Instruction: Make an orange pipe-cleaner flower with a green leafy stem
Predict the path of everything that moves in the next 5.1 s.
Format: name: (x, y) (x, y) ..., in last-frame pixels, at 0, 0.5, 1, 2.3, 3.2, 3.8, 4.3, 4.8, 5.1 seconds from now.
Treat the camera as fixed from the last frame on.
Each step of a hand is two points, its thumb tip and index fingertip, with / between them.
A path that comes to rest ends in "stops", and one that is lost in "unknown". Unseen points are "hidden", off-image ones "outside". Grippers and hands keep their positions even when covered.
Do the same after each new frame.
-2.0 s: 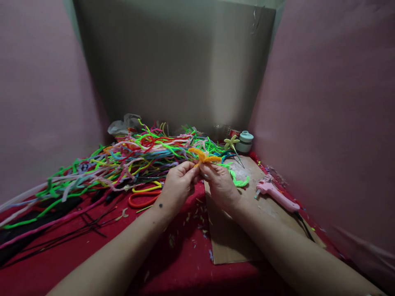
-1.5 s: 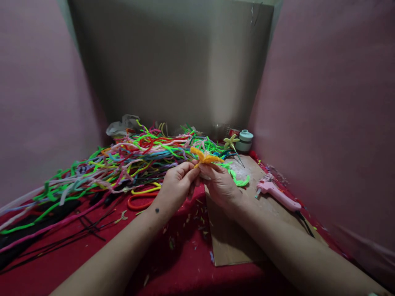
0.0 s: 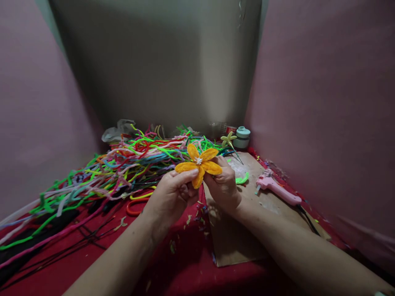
left hand: (200, 171)/(195, 175) (205, 174)/(199, 177) (202, 173)/(195, 175) (189, 163)/(190, 167) (194, 173)/(197, 178) (202, 168)/(197, 177) (197, 171)/(198, 177) (177, 154)/(181, 167) (198, 168)/(194, 183)
right hand: (201, 169)/(197, 174) (202, 170)/(198, 176) (201, 172)/(195, 176) (196, 174)/(191, 177) (196, 165)/(193, 165) (200, 163)/(192, 163) (197, 165)/(191, 171) (199, 168)/(190, 164) (203, 166)/(194, 168)

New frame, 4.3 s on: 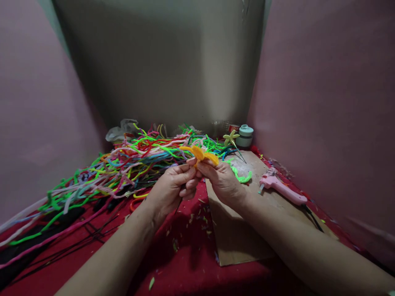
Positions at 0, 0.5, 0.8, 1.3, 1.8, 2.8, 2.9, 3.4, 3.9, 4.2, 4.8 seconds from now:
left hand: (199, 169)/(201, 175) (178, 152)/(183, 165) (200, 167)/(196, 182) (208, 174)/(194, 179) (195, 167)/(191, 172) (207, 172)/(196, 177) (207, 172)/(195, 178) (207, 167)/(195, 180) (208, 176)/(201, 167) (202, 173)/(201, 178) (204, 166)/(200, 171)
right hand: (199, 163)/(193, 170) (201, 167)/(192, 163) (205, 165)/(196, 166) (202, 170)/(196, 172) (201, 170)/(193, 170) (200, 172)/(193, 166) (200, 172)/(193, 165) (199, 171)/(195, 166) (205, 159)/(201, 167) (199, 163)/(196, 170) (199, 164)/(195, 169)

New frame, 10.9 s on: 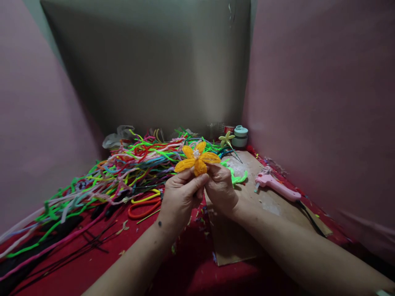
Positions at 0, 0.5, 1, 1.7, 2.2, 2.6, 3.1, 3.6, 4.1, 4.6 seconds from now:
left hand: (209, 175)/(201, 186) (198, 171)/(196, 167) (205, 180)/(199, 171) (201, 169)/(194, 179) (195, 168)/(197, 168) (198, 171)/(199, 174) (197, 171)/(196, 180) (196, 172)/(193, 183) (200, 175)/(200, 177) (198, 174)/(201, 180)

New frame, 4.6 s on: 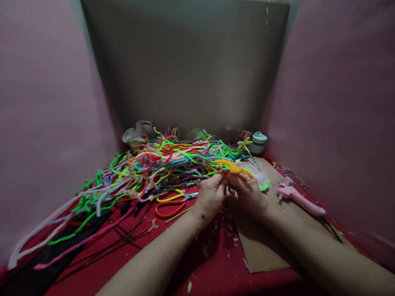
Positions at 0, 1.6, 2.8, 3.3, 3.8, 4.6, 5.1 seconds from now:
left hand: (229, 180)/(231, 186) (230, 176)/(227, 187) (232, 181)/(227, 193) (228, 186)/(224, 195) (227, 188)/(229, 189) (235, 185)/(236, 189) (240, 191)/(233, 199)

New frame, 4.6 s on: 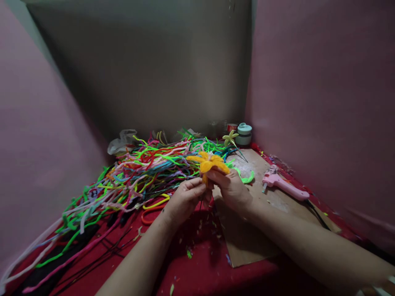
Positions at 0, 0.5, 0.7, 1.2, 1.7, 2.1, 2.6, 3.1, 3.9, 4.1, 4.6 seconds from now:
left hand: (208, 185)/(213, 189) (215, 190)/(210, 199) (215, 192)/(211, 200) (213, 184)/(211, 184) (204, 182)/(203, 193) (207, 180)/(208, 188) (206, 184)/(208, 190) (212, 185)/(208, 194) (205, 181)/(205, 190) (204, 182)/(206, 188) (213, 186)/(210, 188)
right hand: (208, 171)/(208, 186) (206, 174)/(205, 182) (206, 175)/(202, 183) (207, 171)/(204, 170) (205, 175)/(204, 181) (206, 177)/(204, 180) (205, 179)/(206, 187) (205, 176)/(203, 178) (204, 180)/(199, 180) (205, 181)/(205, 186) (204, 177)/(201, 179)

